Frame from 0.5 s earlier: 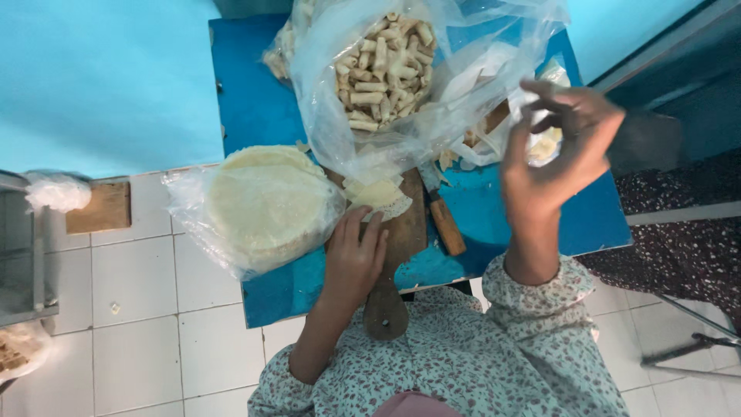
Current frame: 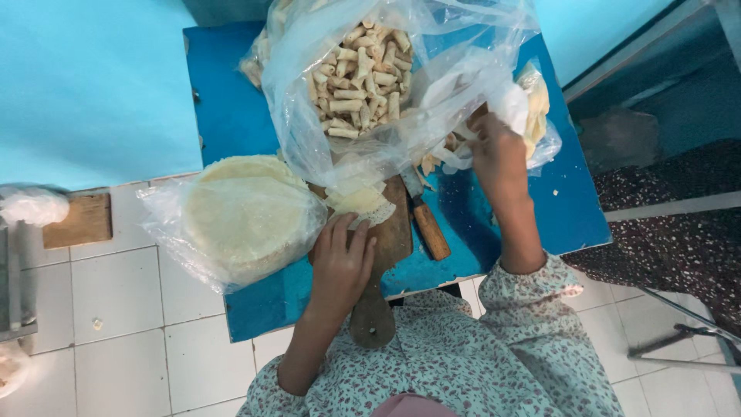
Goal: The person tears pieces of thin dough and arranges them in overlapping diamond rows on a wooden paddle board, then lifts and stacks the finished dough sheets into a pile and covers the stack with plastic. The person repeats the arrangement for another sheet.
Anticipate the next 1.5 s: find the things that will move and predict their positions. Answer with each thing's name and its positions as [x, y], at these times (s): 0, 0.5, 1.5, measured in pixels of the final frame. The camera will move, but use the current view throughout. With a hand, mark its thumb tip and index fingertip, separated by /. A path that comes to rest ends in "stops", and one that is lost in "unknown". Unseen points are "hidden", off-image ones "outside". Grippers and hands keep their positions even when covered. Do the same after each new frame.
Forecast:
small white plastic spoon: hidden [485, 132] [400, 201]
left hand: [371, 243]/[364, 223] [359, 234]/[340, 214] [354, 220]/[339, 205]
right hand: [473, 141]/[477, 126] [482, 126]/[486, 117] [425, 202]/[432, 189]

